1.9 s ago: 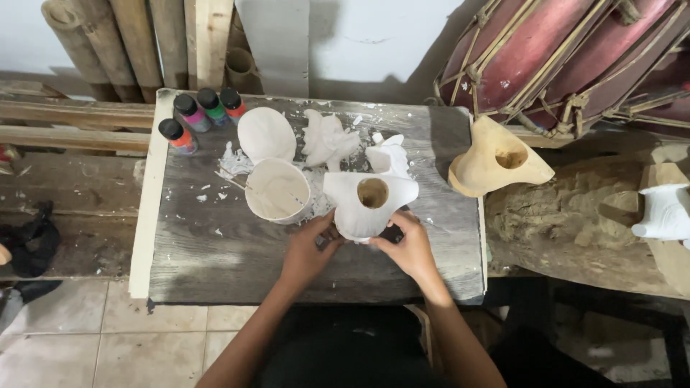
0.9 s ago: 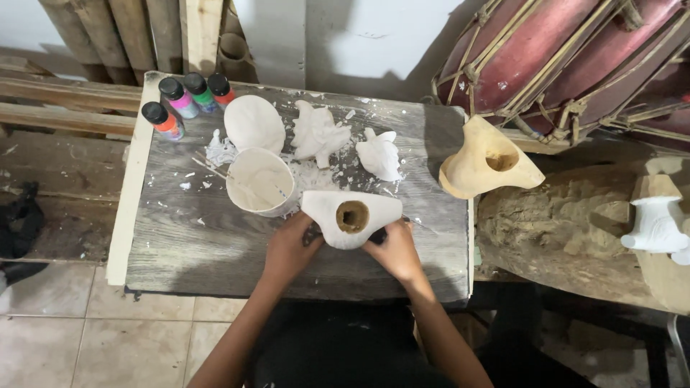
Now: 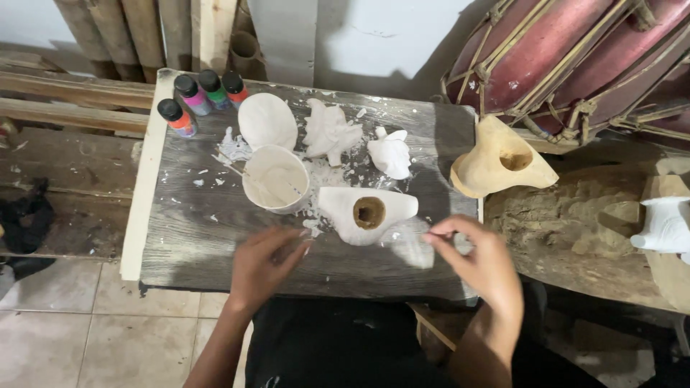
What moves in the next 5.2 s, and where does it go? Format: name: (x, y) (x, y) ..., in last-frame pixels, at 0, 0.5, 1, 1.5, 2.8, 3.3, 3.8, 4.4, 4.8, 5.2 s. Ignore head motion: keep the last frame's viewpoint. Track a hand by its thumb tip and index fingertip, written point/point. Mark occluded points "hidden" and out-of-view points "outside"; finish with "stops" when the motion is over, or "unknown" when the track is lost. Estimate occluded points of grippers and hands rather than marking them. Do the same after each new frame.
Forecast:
white paint cup: (276, 179) (281, 177) (278, 184) (277, 180) (289, 199) (288, 201) (285, 199) (277, 192) stops
thin blue-handled paintbrush: (431, 236) (316, 203) (275, 188) (275, 189) (401, 180) (399, 182) (403, 174) (390, 181) (402, 171) (404, 159)
left hand: (308, 247)/(305, 233) (292, 216)/(235, 154) (287, 210)/(184, 146) (281, 211)/(178, 137) (292, 225)/(221, 164) (298, 224)/(255, 175) (295, 224)/(253, 172) (291, 223)/(249, 174) stops
right hand: (429, 245)/(429, 238) (335, 207)/(332, 195) (288, 202)/(288, 193) (284, 205)/(285, 206) (439, 155)/(439, 154) (436, 156)/(436, 154) (442, 146)/(441, 145) (425, 160)/(421, 154) (438, 148)/(437, 146) (451, 141)/(449, 141)

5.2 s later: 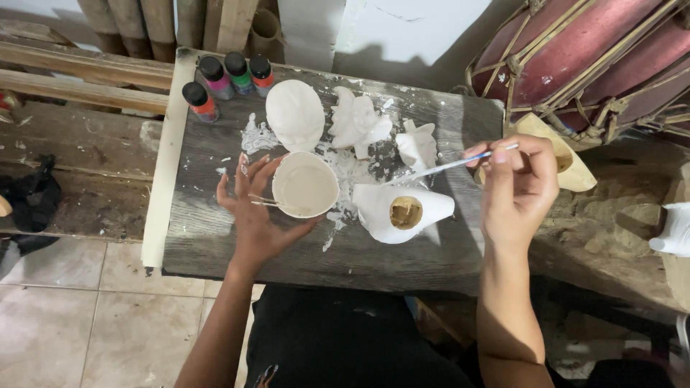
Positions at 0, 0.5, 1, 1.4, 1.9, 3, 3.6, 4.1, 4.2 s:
white paint cup: (305, 185) (305, 186) (306, 185) (307, 186) (305, 186) (310, 187) (299, 193) (323, 212) (327, 212)
thin blue-handled paintbrush: (450, 165) (435, 169) (433, 170) (431, 205) (416, 207) (442, 202) (433, 204) (358, 206) (352, 205)
left hand: (321, 221)/(280, 167) (318, 220)/(273, 163) (313, 219)/(245, 154) (309, 218)/(245, 156) (308, 218)/(244, 154) (318, 222)/(273, 154) (314, 222)/(238, 152) (331, 212)/(256, 198) (340, 219)/(261, 202)
right hand: (504, 150)/(501, 148) (484, 152)/(483, 151) (473, 153)/(472, 154) (475, 190)/(474, 190) (457, 209)/(460, 209) (482, 205)/(482, 202) (464, 201)/(460, 199) (372, 223)/(372, 212) (369, 221)/(362, 211)

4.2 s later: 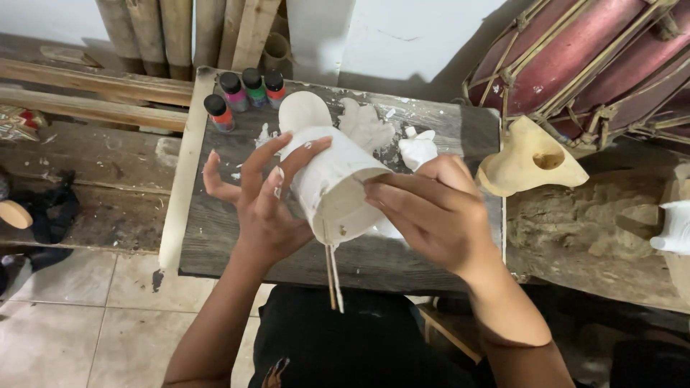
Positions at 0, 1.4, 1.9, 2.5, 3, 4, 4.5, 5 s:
white paint cup: (339, 188) (318, 189) (321, 191) (309, 189) stops
thin blue-handled paintbrush: (360, 183) (458, 183) (451, 179) (449, 181) (459, 188) (448, 187) (446, 186) (439, 201)
left hand: (349, 200)/(283, 172) (334, 215)/(287, 165) (333, 215)/(266, 163) (328, 219)/(286, 174) (326, 220)/(285, 170) (319, 217)/(246, 154) (321, 218)/(259, 152) (317, 221)/(279, 158)
right hand: (376, 197)/(370, 188) (490, 176)/(486, 176) (491, 173)/(488, 172) (489, 175)/(485, 175) (503, 185)/(500, 185) (483, 181)/(480, 183) (480, 182)/(479, 182) (483, 197)/(481, 200)

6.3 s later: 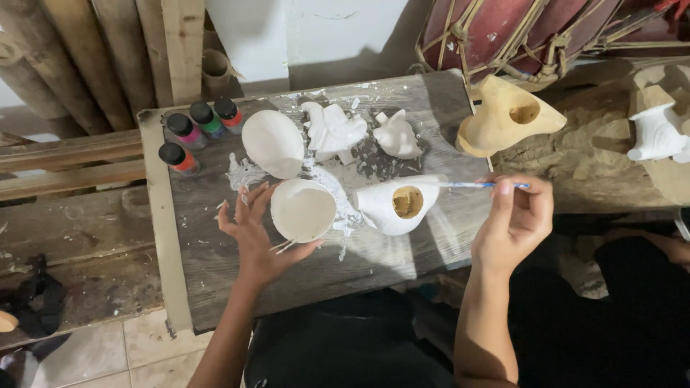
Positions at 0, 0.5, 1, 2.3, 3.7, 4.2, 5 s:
white paint cup: (303, 209) (302, 210) (304, 211) (307, 208) (312, 205) (309, 201) (316, 200)
thin blue-handled paintbrush: (466, 184) (471, 189) (463, 185) (417, 167) (489, 157) (474, 171) (481, 172)
left hand: (319, 242)/(272, 192) (322, 242)/(275, 193) (324, 240)/(277, 196) (322, 218)/(215, 205) (335, 221)/(223, 213) (331, 219)/(282, 195) (349, 262)/(277, 266)
right hand: (506, 182)/(504, 186) (514, 186)/(512, 189) (504, 180)/(501, 181) (455, 150)/(452, 146) (539, 131)/(534, 137) (516, 150)/(514, 152) (528, 153)/(523, 153)

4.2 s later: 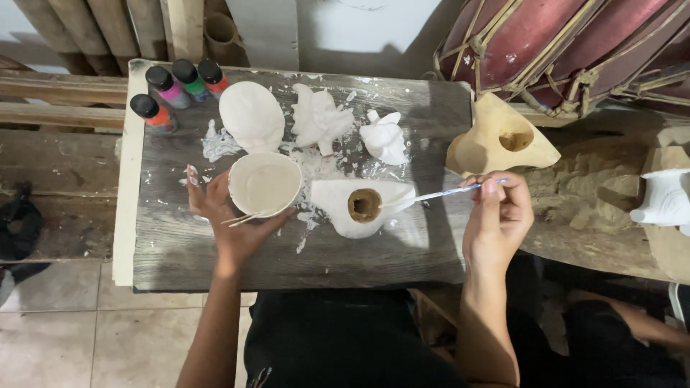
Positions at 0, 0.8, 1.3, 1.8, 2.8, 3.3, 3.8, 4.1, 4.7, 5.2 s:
thin blue-handled paintbrush: (444, 193) (452, 195) (446, 185) (451, 183) (448, 200) (459, 195) (463, 202) (470, 197) (476, 185) (469, 188)
left hand: (291, 210)/(241, 174) (286, 258)/(190, 244) (370, 262)/(369, 212) (392, 249)/(354, 219) (389, 248)/(355, 216) (385, 243)/(356, 216) stops
right hand: (491, 180)/(490, 182) (503, 187)/(500, 186) (496, 175)/(494, 174) (497, 173)/(497, 175) (488, 188)/(489, 186) (506, 181)/(504, 182) (506, 191)/(502, 192) (518, 187)/(514, 188) (529, 174)/(521, 178) (517, 180)/(514, 183)

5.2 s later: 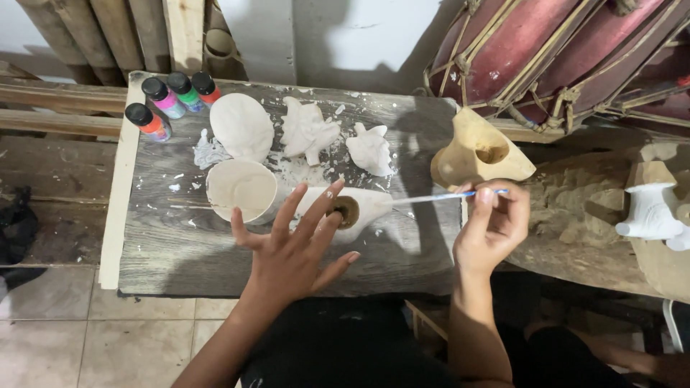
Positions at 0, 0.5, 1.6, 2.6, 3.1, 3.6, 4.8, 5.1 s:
thin blue-handled paintbrush: (443, 197) (438, 197) (495, 215) (499, 225) (502, 228) (502, 237) (500, 236) (503, 231)
left hand: (360, 249)/(332, 221) (362, 249)/(333, 222) (395, 251)/(332, 226) (327, 196)/(323, 234) (326, 203)/(325, 218) (327, 201)/(320, 214) (325, 195)/(326, 207) (325, 193)/(331, 202)
right hand: (487, 190)/(486, 193) (480, 190)/(480, 191) (550, 219)/(549, 224) (558, 231)/(552, 232) (559, 235)/(556, 239) (555, 247)/(551, 250) (555, 244)/(551, 252) (557, 237)/(554, 244)

